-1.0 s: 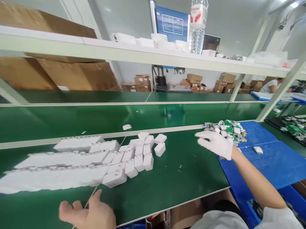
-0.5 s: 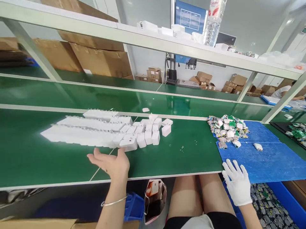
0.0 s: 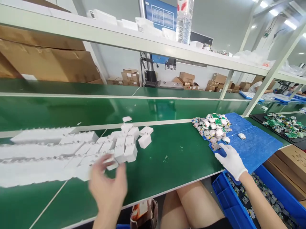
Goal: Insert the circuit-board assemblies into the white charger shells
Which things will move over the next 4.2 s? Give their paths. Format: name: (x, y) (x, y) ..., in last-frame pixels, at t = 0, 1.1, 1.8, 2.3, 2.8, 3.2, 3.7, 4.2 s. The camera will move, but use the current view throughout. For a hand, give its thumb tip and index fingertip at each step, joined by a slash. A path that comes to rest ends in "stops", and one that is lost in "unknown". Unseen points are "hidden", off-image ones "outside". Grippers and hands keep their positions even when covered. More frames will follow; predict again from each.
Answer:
white charger shell: (145, 141) (145, 141) (166, 141) (179, 141) (178, 138) (176, 137) (178, 138) (179, 139)
green circuit-board assembly: hidden hidden hidden (203, 137) (187, 139) (192, 134) (198, 129) (194, 135)
left hand: (125, 162)/(112, 154) (177, 142)/(177, 139) (146, 136)/(146, 133) (182, 136)/(182, 136) (181, 142)/(180, 134) (180, 140)/(179, 133) (181, 142)/(181, 134) (182, 142)/(182, 134)
right hand: (218, 154)/(220, 147) (196, 125)/(196, 121) (213, 142)/(217, 143) (206, 144)/(203, 137) (192, 131)/(191, 129) (189, 137)/(185, 132) (197, 130)/(197, 125) (196, 128)/(194, 127)

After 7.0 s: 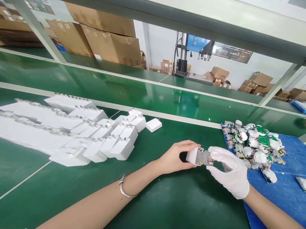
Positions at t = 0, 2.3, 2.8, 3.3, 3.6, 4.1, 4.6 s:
white charger shell: (193, 156) (247, 122) stops
white charger shell: (153, 125) hidden hidden (197, 144) (193, 153) (206, 161) (193, 171)
circuit board with white pad: hidden hidden hidden (207, 161) (208, 162) (214, 162) (211, 180)

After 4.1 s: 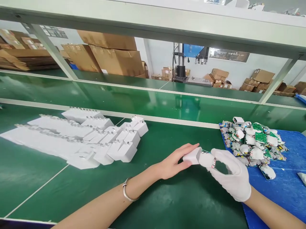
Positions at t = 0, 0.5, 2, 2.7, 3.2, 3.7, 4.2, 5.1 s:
white charger shell: (192, 156) (178, 165) (179, 166) (189, 168) (185, 160) (201, 111) stops
white charger shell: hidden hidden hidden hidden hidden hidden (181, 140) (181, 154)
white charger shell: hidden hidden hidden hidden hidden hidden (189, 145) (185, 153)
circuit board with white pad: (207, 160) (203, 175) (197, 172) (196, 170) hidden hidden hidden hidden
left hand: (193, 163)/(200, 147) (186, 143)/(188, 161) (187, 147)/(192, 162) (192, 147)/(193, 165) (183, 141)/(185, 137) (141, 129)/(134, 121) (187, 142)/(180, 135) (182, 164)/(187, 146)
right hand: (212, 165)/(211, 154) (211, 179)/(208, 169) (203, 177)/(196, 172) (194, 167)/(190, 158) (191, 142)/(193, 136) unknown

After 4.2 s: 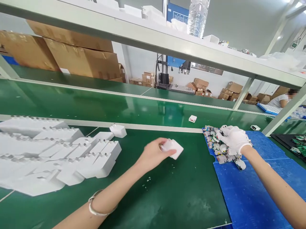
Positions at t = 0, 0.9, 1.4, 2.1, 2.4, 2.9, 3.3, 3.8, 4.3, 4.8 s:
white charger shell: (168, 146) (165, 159) (173, 156) (175, 158) (175, 162) stops
white charger shell: (176, 150) (172, 158) (179, 161) (184, 167) (186, 170) (190, 163) (190, 162) hidden hidden hidden
circuit board with white pad: hidden hidden (195, 157) (191, 167) (195, 160) (186, 174) (185, 171) (185, 169) stops
left hand: (174, 147)/(167, 141) (169, 169)/(174, 151) (178, 171)/(179, 154) (184, 177)/(186, 159) (182, 184)/(187, 163) (188, 178)/(188, 162) (190, 181)/(189, 161) (187, 180)/(188, 162) (188, 180)/(188, 161) (189, 179)/(188, 159)
right hand: (222, 132)/(225, 130) (212, 143)/(211, 142) (198, 161)/(198, 159) (195, 171)/(194, 160) (199, 167)/(199, 154) (191, 178)/(189, 171) (191, 174)/(188, 170) (187, 175)/(185, 165) (190, 176)/(192, 162) (190, 177)/(190, 163)

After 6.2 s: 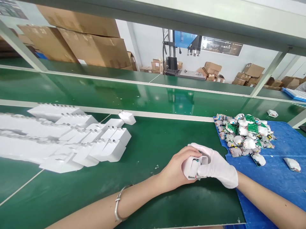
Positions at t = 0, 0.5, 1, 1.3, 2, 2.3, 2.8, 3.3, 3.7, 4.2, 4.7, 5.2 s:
white charger shell: (190, 168) (196, 158) (179, 108) (186, 107) (197, 109) stops
white charger shell: (203, 167) (202, 162) (206, 146) (205, 142) (196, 151) (192, 143) (191, 142) (192, 146) (191, 149) stops
circuit board with white pad: (194, 169) (189, 162) hidden hidden hidden hidden hidden hidden hidden hidden hidden hidden
circuit board with white pad: hidden hidden hidden hidden (250, 142) (221, 157) (210, 156) (202, 147) (202, 152) stops
left hand: (200, 179)/(203, 159) (200, 181)/(200, 156) (180, 111)/(177, 105) (187, 114)/(187, 106) (201, 162)/(201, 146) (198, 149)/(195, 137) (194, 149)/(196, 136) (199, 154)/(199, 140) (196, 151)/(198, 142) (197, 150)/(199, 142) (201, 154)/(200, 142) (201, 154)/(200, 142)
right hand: (194, 173)/(189, 147) (197, 162)/(190, 152) (209, 139)/(208, 136) (207, 141)/(208, 145) (253, 146)/(250, 146) (223, 146)/(224, 149) (213, 162)/(214, 159) (203, 150)/(203, 143) (207, 155)/(202, 152) (206, 156)/(200, 157) (205, 157)/(202, 153) (204, 155)/(202, 151)

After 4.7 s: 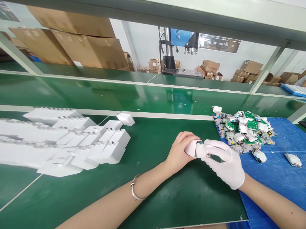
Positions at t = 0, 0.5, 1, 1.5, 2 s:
white charger shell: (192, 149) (191, 148) (193, 151) (196, 154) (199, 157)
circuit board with white pad: (201, 151) (201, 149) (200, 152) (203, 155) (201, 157)
left hand: (201, 153)/(200, 141) (201, 153)/(200, 141) (197, 149)/(200, 142) (205, 159)/(203, 146) (207, 166)/(205, 148)
right hand: (205, 156)/(202, 152) (204, 154)/(202, 149) (210, 155)/(197, 150) (207, 152)/(195, 147) (202, 150)/(198, 154)

